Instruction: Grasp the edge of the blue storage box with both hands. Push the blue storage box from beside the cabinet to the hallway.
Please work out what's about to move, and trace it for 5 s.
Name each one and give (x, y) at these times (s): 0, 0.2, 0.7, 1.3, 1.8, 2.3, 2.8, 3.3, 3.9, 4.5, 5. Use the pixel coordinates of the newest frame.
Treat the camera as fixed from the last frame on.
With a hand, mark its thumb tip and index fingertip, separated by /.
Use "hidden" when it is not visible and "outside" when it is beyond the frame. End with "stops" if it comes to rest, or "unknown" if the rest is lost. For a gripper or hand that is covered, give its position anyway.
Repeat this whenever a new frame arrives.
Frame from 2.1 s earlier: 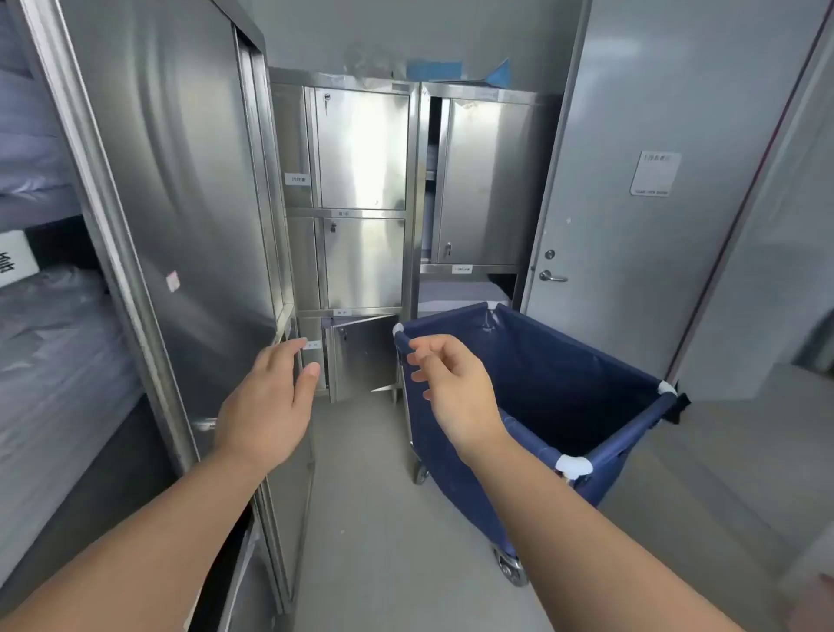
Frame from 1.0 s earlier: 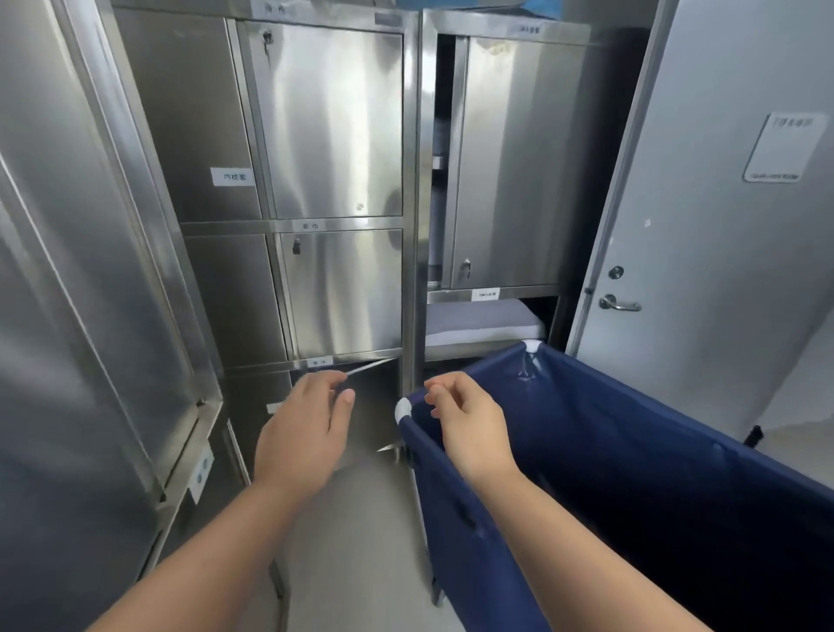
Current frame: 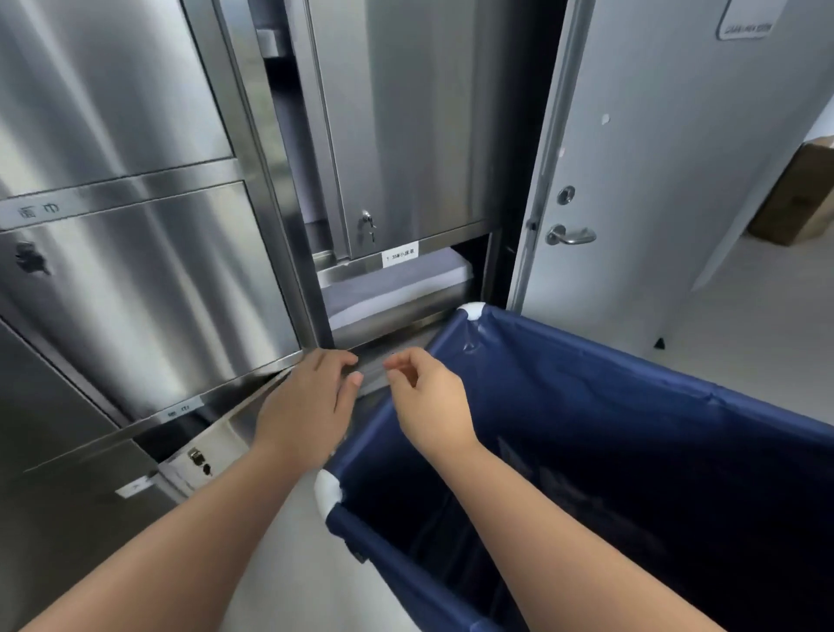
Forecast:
left hand: (353, 372)/(352, 361) (402, 392)/(400, 385) (404, 375)/(415, 371) (395, 373)/(429, 383) (404, 401)/(418, 361) (425, 396)/(436, 355) (455, 366)/(467, 328) (435, 374)/(447, 338) (425, 477)/(431, 461) (435, 460)/(437, 451) (491, 433)/(513, 419)
right hand: (397, 371)/(384, 367) (421, 389)/(407, 381) (420, 364)/(415, 354) (413, 404)/(428, 401) (363, 400)/(390, 412) (361, 447)/(372, 449) (392, 397)/(400, 400) (422, 384)/(429, 390) (449, 475)/(457, 480) (496, 541)/(508, 523) (518, 512)/(542, 487)

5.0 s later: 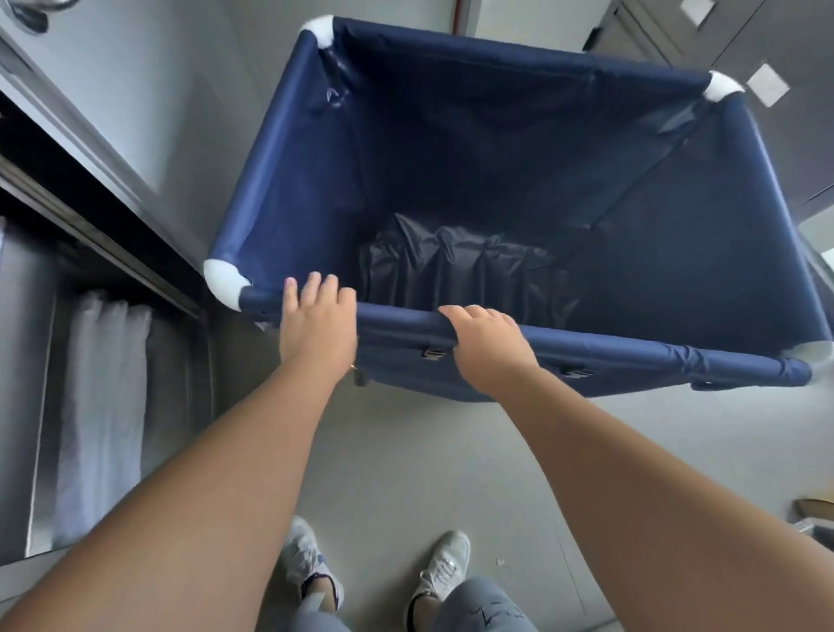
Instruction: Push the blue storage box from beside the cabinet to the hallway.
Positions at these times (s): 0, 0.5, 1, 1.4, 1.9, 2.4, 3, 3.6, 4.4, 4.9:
left hand: (350, 328)/(347, 291) (459, 303)/(461, 275) (423, 258)/(429, 227) (416, 234)/(436, 202) (497, 248)/(506, 248) (593, 262)/(573, 259) (506, 278)/(506, 273) (515, 262)/(508, 255) (572, 181)/(526, 196) (527, 124)/(488, 138)
right hand: (462, 343)/(445, 302) (578, 338)/(565, 313) (526, 296)/(528, 281) (474, 264)/(464, 221) (549, 237)/(555, 262) (621, 221)/(598, 222) (632, 204)/(612, 194) (660, 210)/(639, 210) (627, 168)/(610, 166) (583, 121)/(567, 119)

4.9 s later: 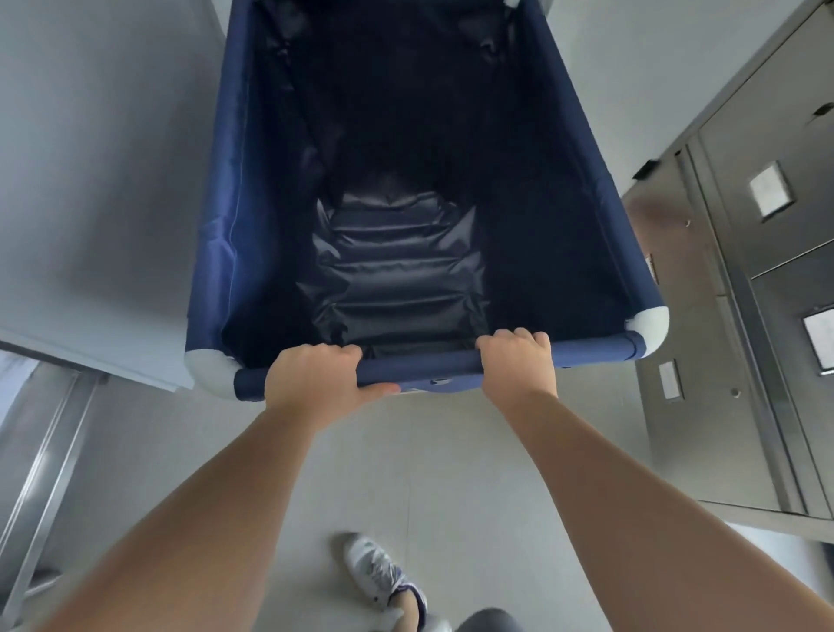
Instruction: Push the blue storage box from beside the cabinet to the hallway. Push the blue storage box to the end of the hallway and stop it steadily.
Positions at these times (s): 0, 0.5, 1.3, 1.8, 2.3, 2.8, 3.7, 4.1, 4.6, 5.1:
left hand: (395, 382)/(340, 379) (389, 277)/(339, 279) (369, 153)/(334, 152) (361, 88)/(331, 87) (358, 28)/(332, 28) outside outside outside outside outside
right hand: (506, 371)/(486, 359) (483, 271)/(473, 269) (457, 161)/(444, 146) (444, 100)/(433, 87) (433, 46)/(424, 33) (427, 5)/outside outside outside outside outside

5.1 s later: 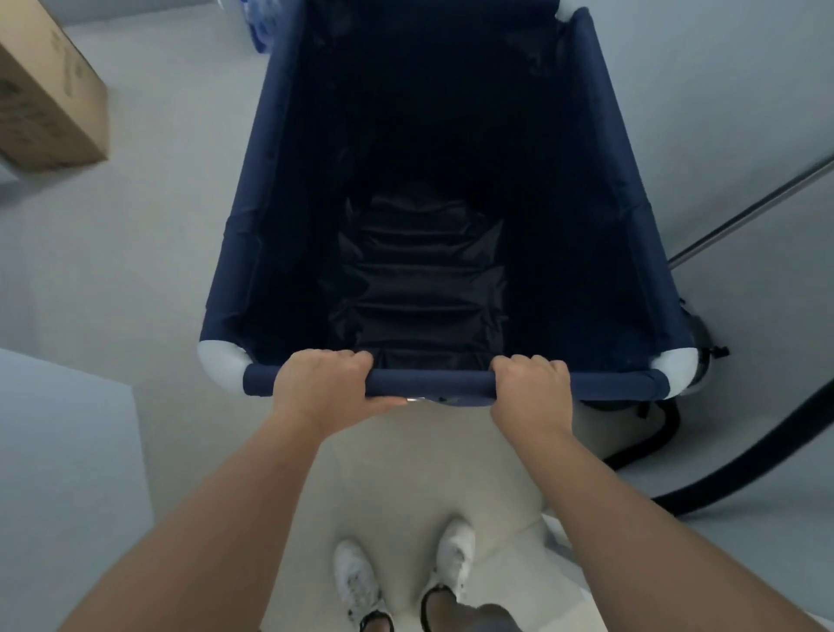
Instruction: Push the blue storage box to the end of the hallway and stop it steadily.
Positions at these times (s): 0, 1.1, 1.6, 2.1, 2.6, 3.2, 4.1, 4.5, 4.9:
left hand: (403, 389)/(350, 383) (402, 162)/(365, 160) (404, 114)/(374, 113) (421, 99)/(404, 100) (475, 91)/(459, 89) (494, 62)/(472, 76) (513, 55)/(500, 56) (533, 49)/(519, 53) (528, 43)/(511, 46)
right hand: (513, 391)/(501, 385) (478, 185)/(478, 179) (476, 142)/(481, 137) (504, 109)/(503, 107) (556, 90)/(548, 89) (566, 70)/(557, 70) (587, 40)/(577, 39) (601, 33)/(592, 30) (590, 30)/(586, 23)

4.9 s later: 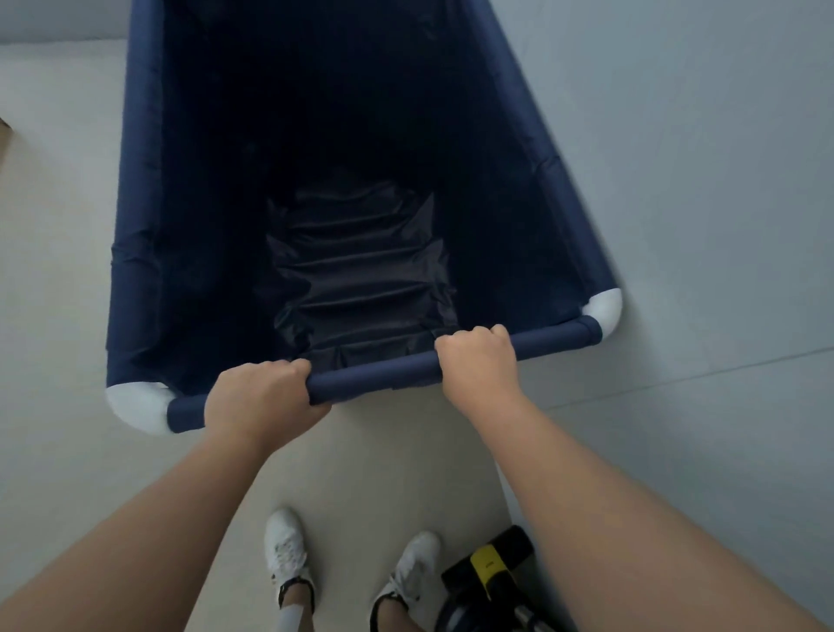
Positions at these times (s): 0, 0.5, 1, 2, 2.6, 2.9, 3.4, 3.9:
left hand: (326, 397)/(299, 391) (340, 375)/(309, 366) (308, 345)/(296, 344) (306, 307)/(298, 311) (297, 289)/(297, 298) (296, 286)/(296, 295) (294, 268)/(296, 278) (294, 270)/(297, 278)
right hand: (459, 366)/(450, 361) (434, 357)/(445, 344) (440, 321)/(437, 319) (414, 289)/(435, 305) (424, 279)/(437, 298) (423, 276)/(438, 292) (421, 263)/(431, 279) (420, 260)/(434, 280)

